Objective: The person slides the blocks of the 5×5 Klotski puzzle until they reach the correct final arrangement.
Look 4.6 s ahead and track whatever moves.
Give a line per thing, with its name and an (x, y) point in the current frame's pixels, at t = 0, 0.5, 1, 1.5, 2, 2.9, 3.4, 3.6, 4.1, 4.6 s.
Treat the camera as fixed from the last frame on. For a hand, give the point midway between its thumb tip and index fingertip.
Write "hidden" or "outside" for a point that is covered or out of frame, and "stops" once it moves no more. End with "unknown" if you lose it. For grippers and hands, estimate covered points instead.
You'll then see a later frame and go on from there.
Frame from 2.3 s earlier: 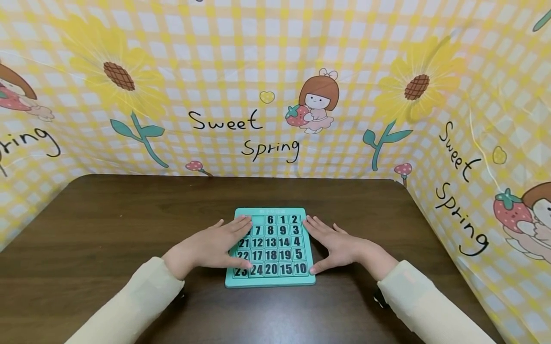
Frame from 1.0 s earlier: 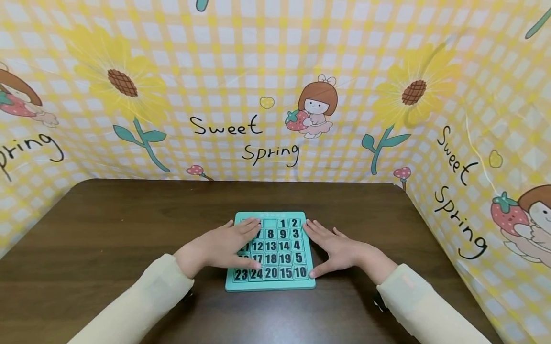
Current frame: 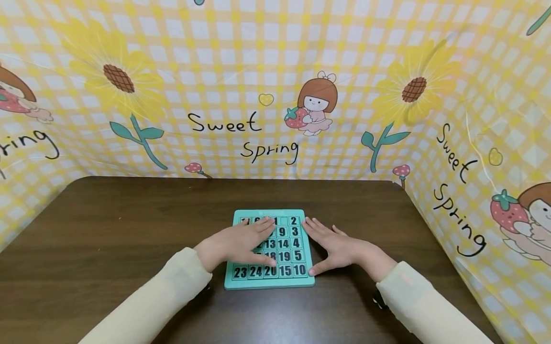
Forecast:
teal number 2 tile: (294, 221) (294, 221) (294, 221) hidden hidden (282, 221) stops

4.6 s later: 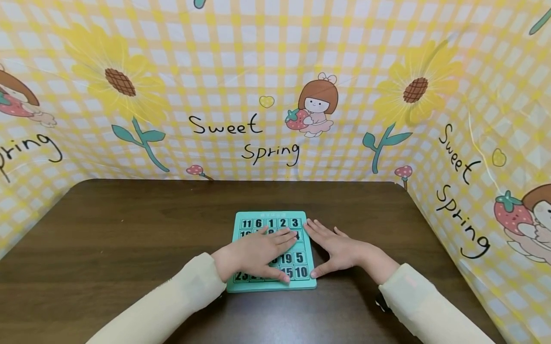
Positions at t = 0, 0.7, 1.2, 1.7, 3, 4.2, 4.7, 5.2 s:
teal number 5 tile: (300, 258) (300, 258) (299, 256) (299, 246) stops
teal number 10 tile: (301, 272) (301, 272) (301, 272) (301, 272) (300, 258) stops
teal number 15 tile: (288, 273) (288, 273) (288, 273) (288, 273) (288, 273) (300, 273) stops

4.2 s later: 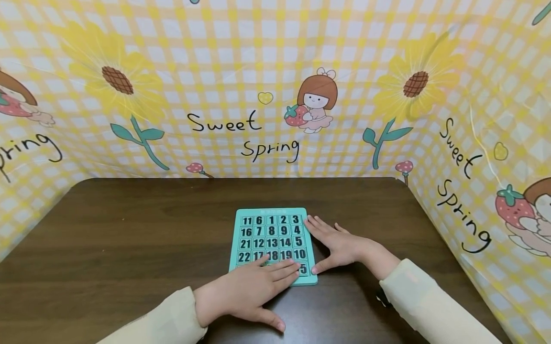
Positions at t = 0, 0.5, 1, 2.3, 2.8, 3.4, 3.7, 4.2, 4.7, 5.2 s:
teal number 20 tile: (273, 270) (273, 270) (275, 270) (287, 269) stops
teal number 24 tile: hidden hidden hidden (259, 271) (272, 270) stops
teal number 23 tile: hidden hidden hidden hidden hidden (243, 272) (243, 272) (254, 270) (258, 271) (258, 271)
left hand: (284, 296) (264, 291) (260, 294) (246, 293) (260, 294) (230, 286) (224, 289) (239, 292) (235, 273) (232, 281)

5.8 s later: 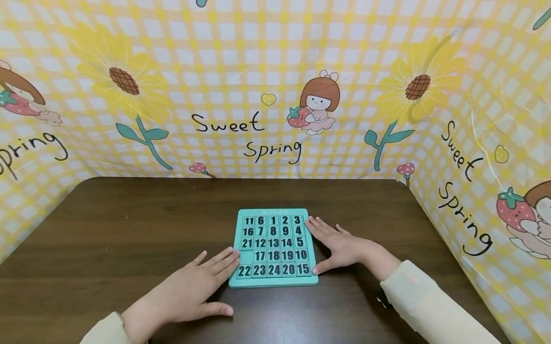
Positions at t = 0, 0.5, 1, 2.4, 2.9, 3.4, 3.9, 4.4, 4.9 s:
teal number 21 tile: (247, 244) (247, 249) (246, 254) stops
teal number 16 tile: (248, 231) (248, 231) (248, 231) (248, 237) (247, 243) stops
teal number 11 tile: (249, 221) (249, 221) (249, 221) (249, 221) (249, 221) (249, 221) (249, 227) (248, 232) hidden

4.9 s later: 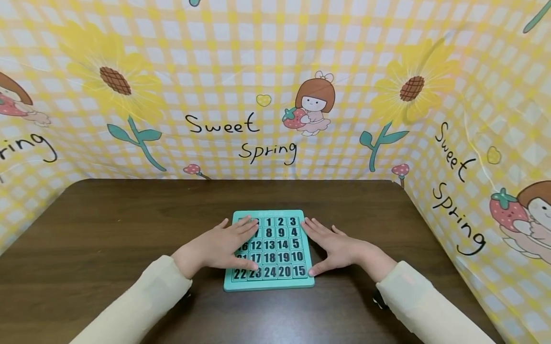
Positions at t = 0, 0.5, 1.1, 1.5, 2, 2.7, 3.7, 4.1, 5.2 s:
teal number 2 tile: (281, 222) (281, 222) (281, 222) (281, 222) (281, 222) (281, 222) (271, 221) (269, 222) hidden

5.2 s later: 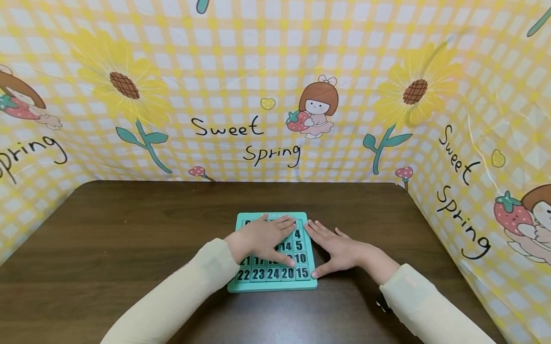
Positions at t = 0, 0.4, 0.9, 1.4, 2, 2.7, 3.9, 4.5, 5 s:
teal number 5 tile: (299, 246) (299, 246) (299, 246) (299, 246) (299, 246) (299, 245) hidden (297, 233) (297, 233)
left hand: (287, 242) (278, 243) (285, 257) unknown

